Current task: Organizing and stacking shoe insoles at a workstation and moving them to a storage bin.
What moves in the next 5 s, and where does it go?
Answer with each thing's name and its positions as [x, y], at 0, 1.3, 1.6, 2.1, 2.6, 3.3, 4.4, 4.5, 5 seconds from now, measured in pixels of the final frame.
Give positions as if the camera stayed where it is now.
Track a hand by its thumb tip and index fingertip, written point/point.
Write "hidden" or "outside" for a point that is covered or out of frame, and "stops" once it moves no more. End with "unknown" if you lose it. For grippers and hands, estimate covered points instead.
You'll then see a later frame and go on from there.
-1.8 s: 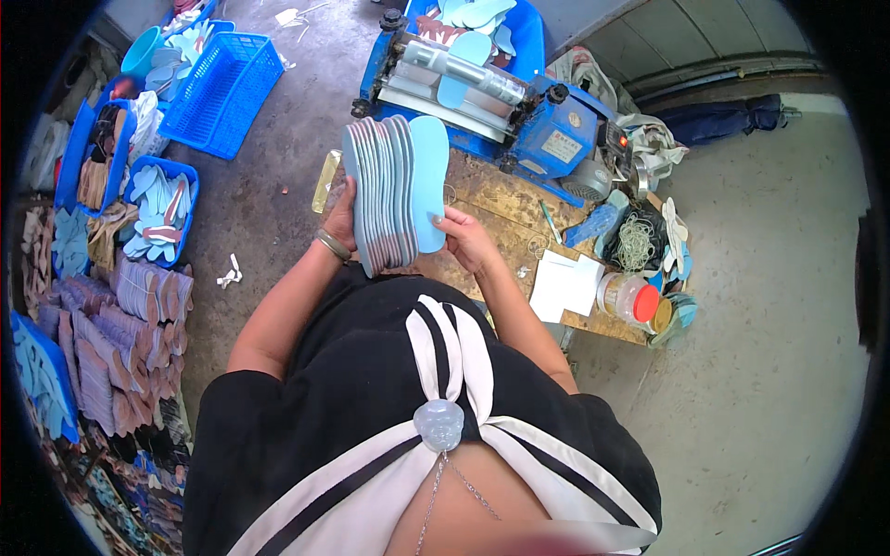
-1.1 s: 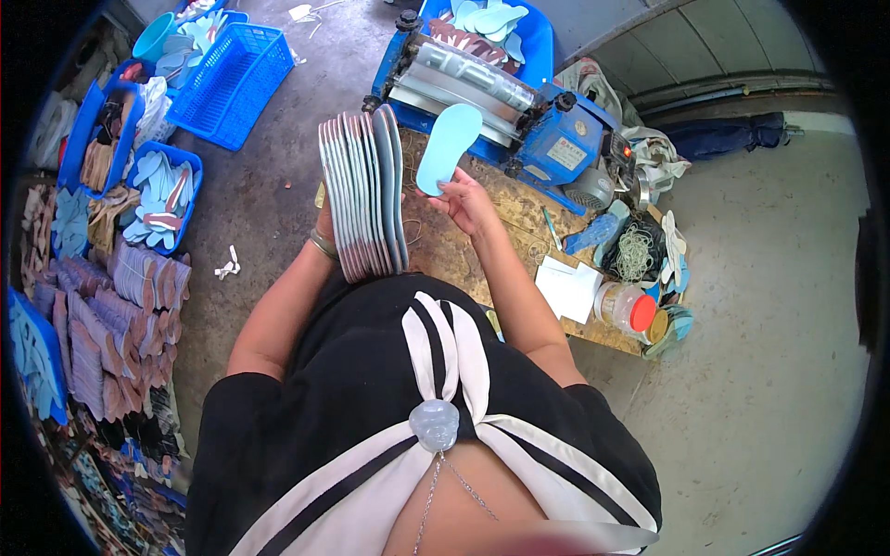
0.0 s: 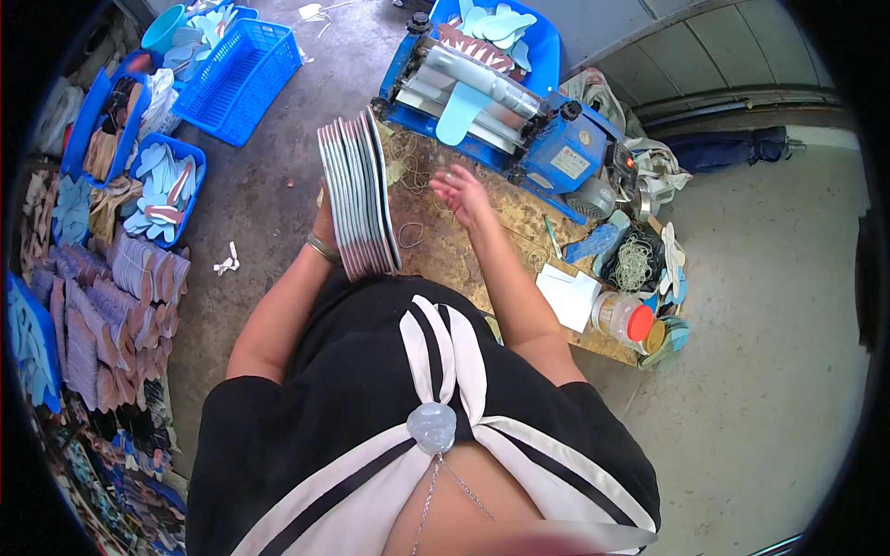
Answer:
stack of light blue insoles: [359, 195] [391, 193] [378, 188] [331, 194] [333, 196] [359, 188] [342, 192] stops
light blue insole: hidden [436, 159] [458, 160] [444, 149] [450, 146] [472, 91] hidden hidden hidden
light blue insole: hidden hidden hidden hidden hidden hidden [434, 162] [436, 159] [431, 127]
left hand: [324, 180]/[373, 176] [370, 170]/[398, 178] [359, 170]/[386, 177] [304, 183]/[339, 179] [305, 183]/[340, 181] [336, 169]/[373, 174] [312, 173]/[350, 175] [313, 173]/[350, 175] [305, 179]/[346, 177]
right hand: [449, 176]/[448, 166] [444, 209]/[446, 188] [461, 193]/[459, 179] [448, 178]/[444, 165] [451, 175]/[448, 162] [410, 218]/[399, 206] [429, 213]/[425, 202] [429, 208]/[425, 198] [422, 166]/[419, 158]

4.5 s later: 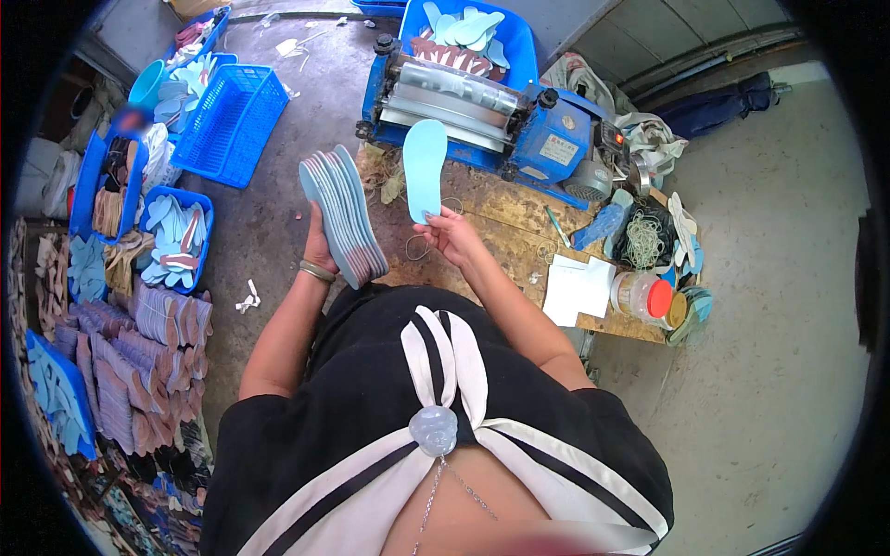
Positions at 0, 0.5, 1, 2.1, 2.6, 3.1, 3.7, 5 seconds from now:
light blue insole: [424, 170] [416, 140] [426, 107] hidden hidden hidden hidden hidden
light blue insole: hidden hidden hidden [423, 175] [423, 178] [422, 127] [438, 81] hidden
left hand: [312, 202]/[348, 199] [305, 208]/[344, 201] [309, 208]/[349, 202] [321, 206]/[353, 200] [323, 206]/[354, 202] [321, 207]/[352, 202] [330, 195]/[374, 191] [323, 202]/[348, 198]
right hand: [429, 217]/[423, 209] [416, 179]/[411, 172] [402, 213]/[390, 205] [420, 213]/[413, 194] [421, 219]/[417, 194] [422, 162]/[421, 143] [392, 241]/[378, 221] [419, 193]/[414, 182]

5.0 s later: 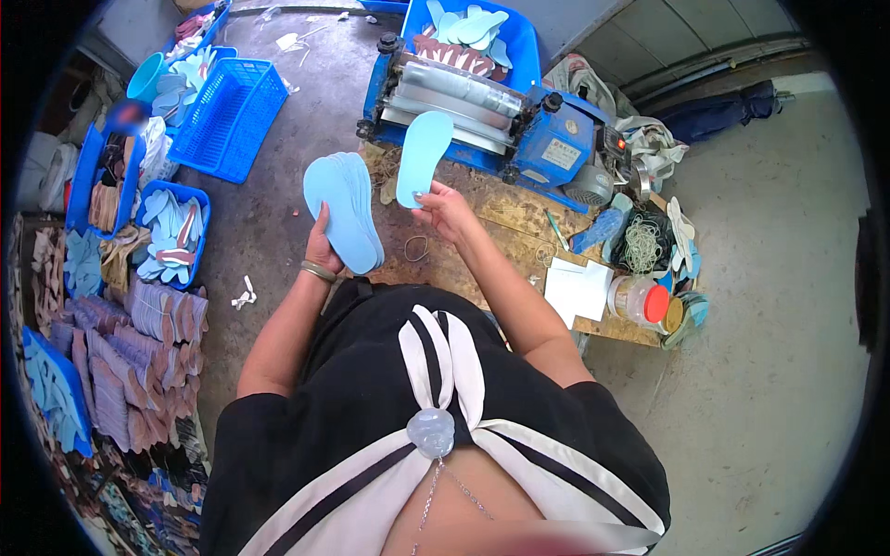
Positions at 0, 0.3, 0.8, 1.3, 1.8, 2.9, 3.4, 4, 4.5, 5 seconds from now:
stack of light blue insoles: [345, 211] [340, 214] [359, 190] [380, 191] [372, 199] [345, 202] [370, 196] [370, 208] [346, 218] [333, 222]
light blue insole: [421, 158] [428, 131] [442, 94] [442, 94] hidden hidden hidden hidden hidden hidden
light blue insole: hidden hidden [367, 190] [394, 191] [391, 203] [428, 118] [428, 118] hidden hidden hidden
light blue insole: hidden hidden hidden hidden hidden [357, 196] [413, 174] [436, 175] [428, 152] [427, 124]
left hand: [322, 203]/[347, 199] [319, 205]/[345, 201] [340, 183]/[363, 181] [383, 208]/[397, 199] [378, 218]/[383, 202] [346, 222]/[356, 213] [377, 206]/[385, 201] [376, 218]/[382, 214] [351, 222]/[358, 218] [337, 228]/[346, 222]
right hand: [420, 196]/[414, 184] [423, 160]/[419, 149] [381, 238]/[374, 226] [404, 236]/[393, 236] [401, 244]/[395, 239] [431, 167]/[426, 166] [423, 226]/[419, 219] [427, 224]/[425, 210] [417, 192]/[415, 182] [415, 159]/[417, 147]

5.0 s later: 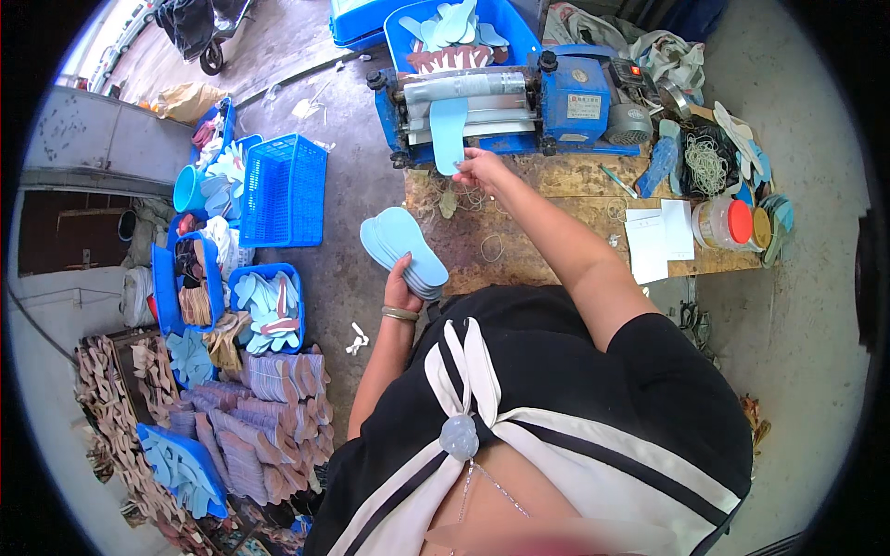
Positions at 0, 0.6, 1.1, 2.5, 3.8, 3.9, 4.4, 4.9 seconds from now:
stack of light blue insoles: [403, 252] [422, 232] [422, 237] [422, 241] [429, 244] stops
light blue insole: [448, 133] [445, 84] [445, 84] hidden hidden hidden hidden hidden
light blue insole: hidden [434, 227] [468, 177] [454, 110] hidden hidden hidden hidden
light blue insole: hidden hidden hidden [433, 233] [460, 165] [461, 161] [459, 133] [455, 90]
left hand: [408, 256]/[416, 248] [435, 244]/[437, 234] [424, 243]/[438, 231] [430, 253]/[433, 243] [434, 249]/[437, 244] [434, 250]/[436, 245] [438, 252]/[439, 245] [444, 248]/[446, 240]
right hand: [456, 168]/[453, 156] [464, 266]/[458, 265] [485, 220]/[476, 211] [472, 223]/[467, 217] [476, 209]/[469, 201] [475, 205]/[467, 197] [467, 169]/[463, 158] [467, 265]/[462, 264]

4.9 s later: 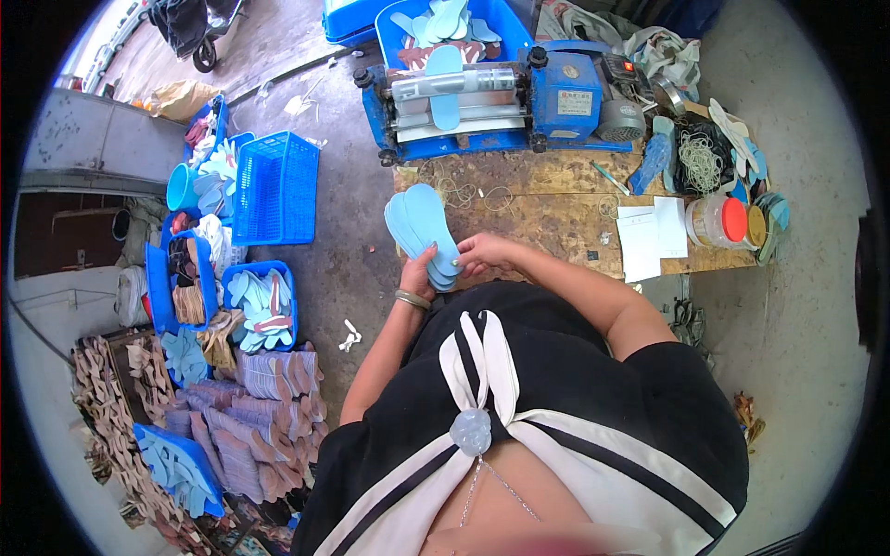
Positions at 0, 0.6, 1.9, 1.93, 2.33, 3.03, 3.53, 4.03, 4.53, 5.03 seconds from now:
light blue insole: [432, 229] [447, 202] [446, 85] [446, 85] [446, 85] hidden hidden hidden hidden hidden
light blue insole: hidden hidden [432, 225] [432, 225] [441, 219] [447, 187] [458, 149] [452, 126] [449, 80] [449, 80]
light blue insole: hidden hidden hidden hidden hidden [427, 240] [427, 241] [431, 234] [436, 226] [428, 217]
left hand: [433, 245]/[435, 237] [431, 234]/[446, 239] [429, 245]/[426, 234] [430, 244]/[427, 233] [437, 240]/[434, 229] [428, 241]/[439, 239] [411, 245]/[436, 238] [421, 247]/[429, 240] [428, 242]/[429, 232] [436, 240]/[441, 236]
right hand: [456, 262]/[451, 261] [480, 234]/[471, 221] [462, 213]/[458, 208] [462, 219]/[458, 214] [470, 247]/[461, 242] [483, 216]/[475, 207] [467, 185]/[461, 175] [458, 162]/[455, 152] [461, 245]/[455, 242] [479, 221]/[468, 209]

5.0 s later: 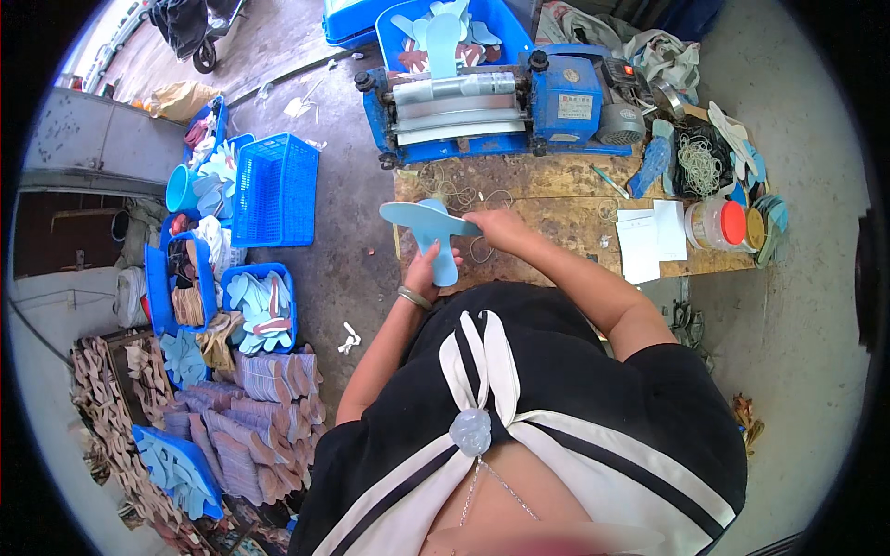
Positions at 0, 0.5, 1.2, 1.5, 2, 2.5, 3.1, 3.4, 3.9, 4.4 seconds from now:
light blue insole: [428, 220] [459, 168] [450, 160] [452, 157] [454, 139] [451, 100] [451, 100] hidden hidden hidden
light blue insole: [437, 247] [421, 249] [420, 251] [420, 250] [422, 253] [418, 248] [427, 194] [459, 168] [438, 161] [436, 130]
left hand: [436, 243]/[441, 239] [430, 251]/[431, 249] [430, 253]/[431, 251] [431, 253]/[432, 251] [432, 255]/[433, 252] [422, 253]/[428, 249] [411, 248]/[416, 242] [385, 293]/[385, 293] [418, 337]/[415, 337] [432, 342]/[431, 340]
right hand: [480, 224]/[468, 212] [469, 204]/[463, 193] [460, 194]/[452, 182] [461, 192]/[453, 180] [462, 168]/[455, 157] [459, 234]/[452, 229] [479, 216]/[474, 207] [483, 215]/[474, 207] [450, 203]/[437, 196] [458, 175]/[452, 166]

